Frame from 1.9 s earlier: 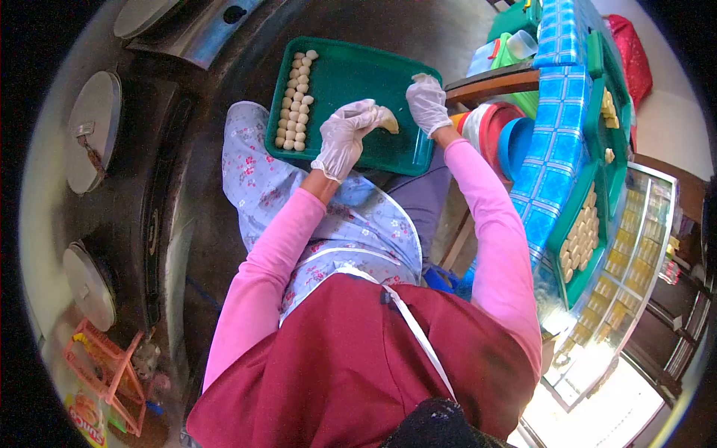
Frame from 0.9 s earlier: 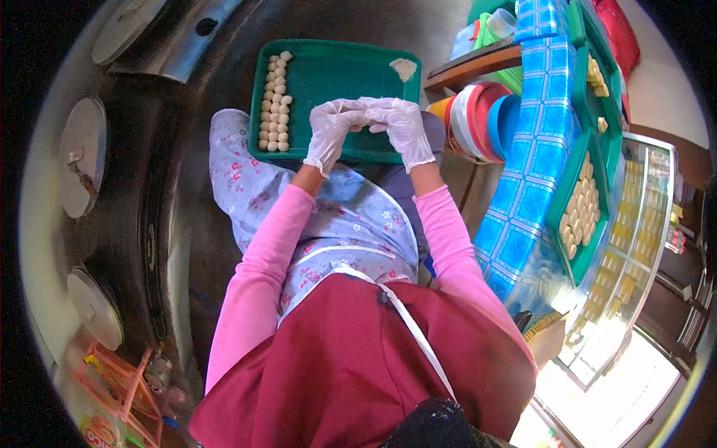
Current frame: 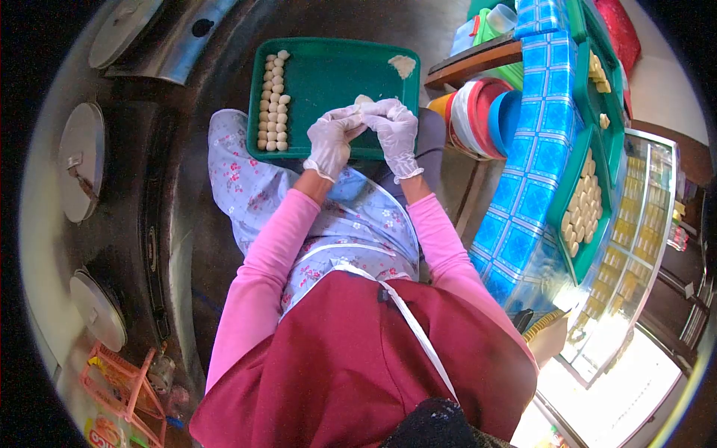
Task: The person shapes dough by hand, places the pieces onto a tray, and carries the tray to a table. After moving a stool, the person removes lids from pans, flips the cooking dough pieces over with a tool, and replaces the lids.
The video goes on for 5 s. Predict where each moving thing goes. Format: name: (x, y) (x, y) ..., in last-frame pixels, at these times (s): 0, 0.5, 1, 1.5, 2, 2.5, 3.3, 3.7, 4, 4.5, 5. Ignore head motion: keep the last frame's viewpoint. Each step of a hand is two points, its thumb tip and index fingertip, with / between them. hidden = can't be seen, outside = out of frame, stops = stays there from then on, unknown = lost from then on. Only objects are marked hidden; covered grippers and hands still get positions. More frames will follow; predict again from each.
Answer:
pale dough lump: (363, 105) (362, 108) (364, 105) (365, 107) (365, 107) (365, 107) (366, 114) (371, 119) (369, 113) (363, 110) (363, 109)
small dough ball: hidden hidden hidden hidden (379, 97) (300, 86) (285, 90) stops
left hand: (356, 115)/(354, 107) (349, 110)/(352, 106) (356, 121)/(360, 115) (360, 129)/(363, 124) (334, 110)/(339, 102) (244, 105)/(256, 98) (366, 117)/(378, 120) (369, 111)/(370, 110) (371, 104)/(381, 111) (346, 110)/(347, 101) (345, 107)/(347, 101)
right hand: (369, 118)/(369, 110) (369, 110)/(369, 105) (365, 129)/(363, 116) (370, 134)/(369, 128) (378, 104)/(380, 105) (302, 83)/(299, 78) (371, 108)/(373, 100) (384, 125)/(382, 124) (410, 109)/(401, 102) (404, 76)/(404, 70) (375, 96)/(373, 93)

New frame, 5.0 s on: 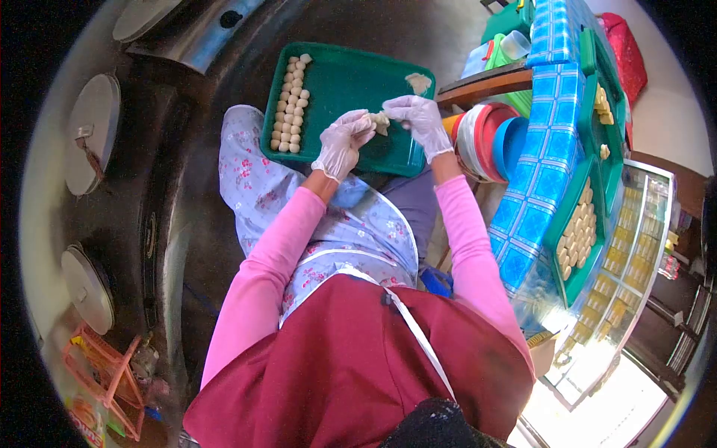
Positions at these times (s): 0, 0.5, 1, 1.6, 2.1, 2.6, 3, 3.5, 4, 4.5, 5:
left hand: (362, 118)/(364, 113) (362, 116)/(361, 112) (385, 116)/(382, 113) (386, 129)/(387, 117) (380, 127)/(382, 119) (381, 117)/(383, 112) (380, 118)/(383, 114) (383, 125)/(386, 118) (378, 114)/(379, 109) (385, 120)/(391, 118) (381, 125)/(385, 119)
right hand: (391, 111)/(390, 107) (392, 117)/(390, 115) (397, 131)/(396, 128) (392, 126)/(394, 122) (389, 129)/(388, 124) (385, 129)/(388, 127) (406, 126)/(404, 116) (392, 123)/(392, 119) (386, 131)/(390, 129) (408, 126)/(404, 119) (393, 125)/(392, 123)

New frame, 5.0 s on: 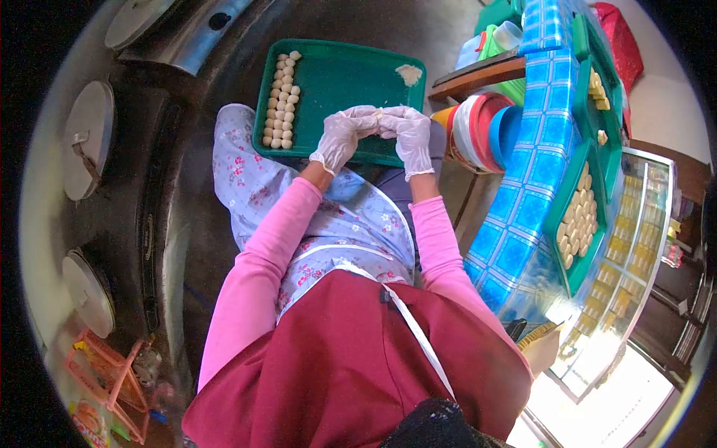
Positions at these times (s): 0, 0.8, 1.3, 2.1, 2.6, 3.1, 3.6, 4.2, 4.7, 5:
pale dough lump: (376, 119) (369, 116) (367, 121) (371, 120) (371, 120) (373, 123) (385, 129) (360, 118) (354, 118) (353, 117)
small dough ball: hidden hidden (364, 112) (297, 78) stops
left hand: (371, 116)/(376, 111) (363, 118)/(368, 118) (358, 134)/(338, 99) (292, 131)/(287, 111) (311, 135)/(304, 121) (373, 129)/(384, 131) (387, 126)/(394, 121) (353, 111)/(363, 116) (347, 126)/(357, 129) (359, 122)/(366, 121)
right hand: (383, 116)/(383, 115) (374, 127)/(373, 120) (372, 111)/(370, 104) (299, 75)/(296, 69) (328, 117)/(326, 113) (370, 119)/(377, 116) (391, 135)/(394, 131) (412, 104)/(413, 102) (403, 91)/(401, 90) (387, 99)/(387, 97)

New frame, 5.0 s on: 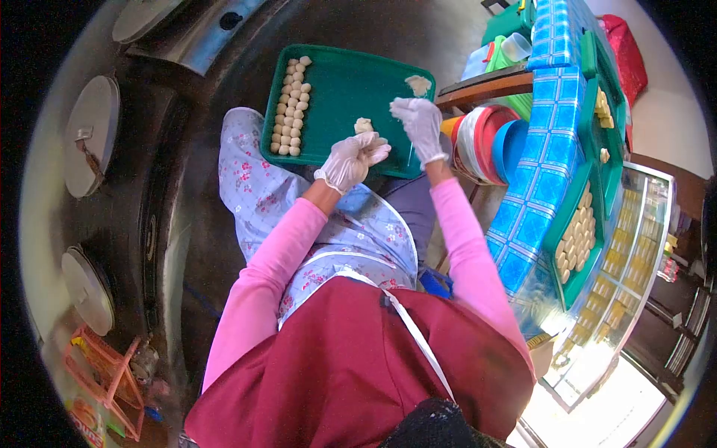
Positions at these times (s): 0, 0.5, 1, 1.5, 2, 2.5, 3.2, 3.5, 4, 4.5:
pale dough lump: (363, 128) (370, 128) (366, 126) (373, 129) (366, 128) (376, 137) (376, 134) (376, 134) (376, 135) (357, 130)
left hand: (368, 133)/(375, 132) (359, 121)/(363, 115) (361, 115)/(361, 108) (370, 123)/(370, 118) (367, 120)/(366, 116) (376, 127)/(376, 123) (371, 128)/(374, 125) (373, 126)/(372, 118) (369, 127)/(371, 122) (351, 124)/(340, 100)
right hand: (397, 112)/(397, 109) (417, 87)/(417, 85) (400, 105)/(398, 102) (374, 134)/(373, 125) (367, 129)/(373, 127) (401, 132)/(397, 128) (383, 132)/(382, 126) (382, 134)/(383, 126) (382, 133)/(379, 124) (354, 112)/(353, 109)

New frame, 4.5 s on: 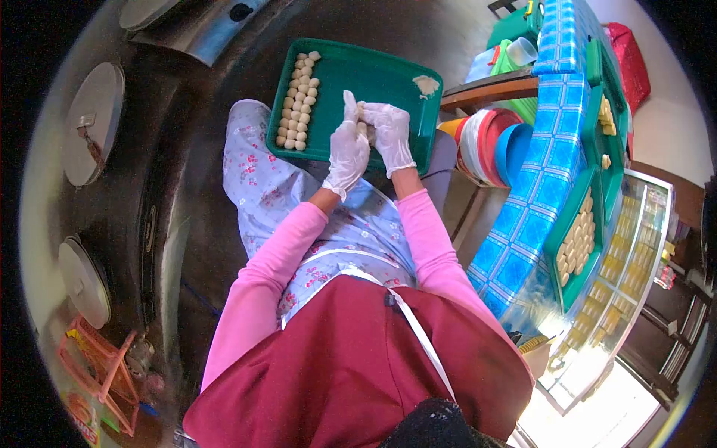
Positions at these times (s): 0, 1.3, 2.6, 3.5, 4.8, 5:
pale dough lump: (366, 127) (378, 122) (382, 120) (375, 124) (383, 127) (383, 127)
small dough ball: (361, 109) (314, 75) stops
left hand: (361, 120)/(350, 96) (387, 133)/(394, 132) (378, 113)/(381, 108) (364, 114)/(364, 109) (380, 121)/(382, 116) (375, 117)/(380, 114)
right hand: (363, 109)/(362, 106) (391, 125)/(390, 113) (420, 90)/(419, 83) (389, 124)/(388, 116) (392, 123)/(391, 120) (390, 126)/(390, 123)

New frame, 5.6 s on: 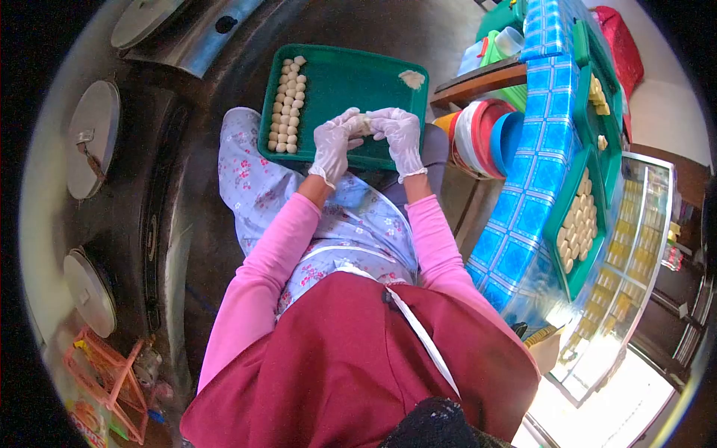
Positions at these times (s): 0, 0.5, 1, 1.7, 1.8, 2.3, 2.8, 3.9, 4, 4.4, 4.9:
pale dough lump: (363, 124) (366, 125) hidden hidden hidden (375, 134) (377, 116) (378, 119) (372, 117) (370, 113) (366, 115)
small dough ball: hidden hidden (318, 77) (302, 72) stops
left hand: (358, 119)/(359, 114) (357, 124)/(365, 105) (301, 109)/(284, 97) (336, 128)/(337, 123) (349, 134)/(350, 130) (374, 127)/(383, 124) (370, 110)/(379, 112) (378, 110)/(383, 112) (368, 110)/(369, 105) (358, 103)/(361, 95) (357, 109)/(356, 105)
right hand: (373, 121)/(372, 117) (369, 111)/(366, 110) (324, 74)/(318, 71) (352, 120)/(356, 115) (358, 119)/(361, 115) (374, 125)/(377, 124) (410, 117)/(405, 116) (389, 116)/(388, 105) (390, 113)/(380, 106) (405, 82)/(405, 80) (377, 108)/(373, 101)

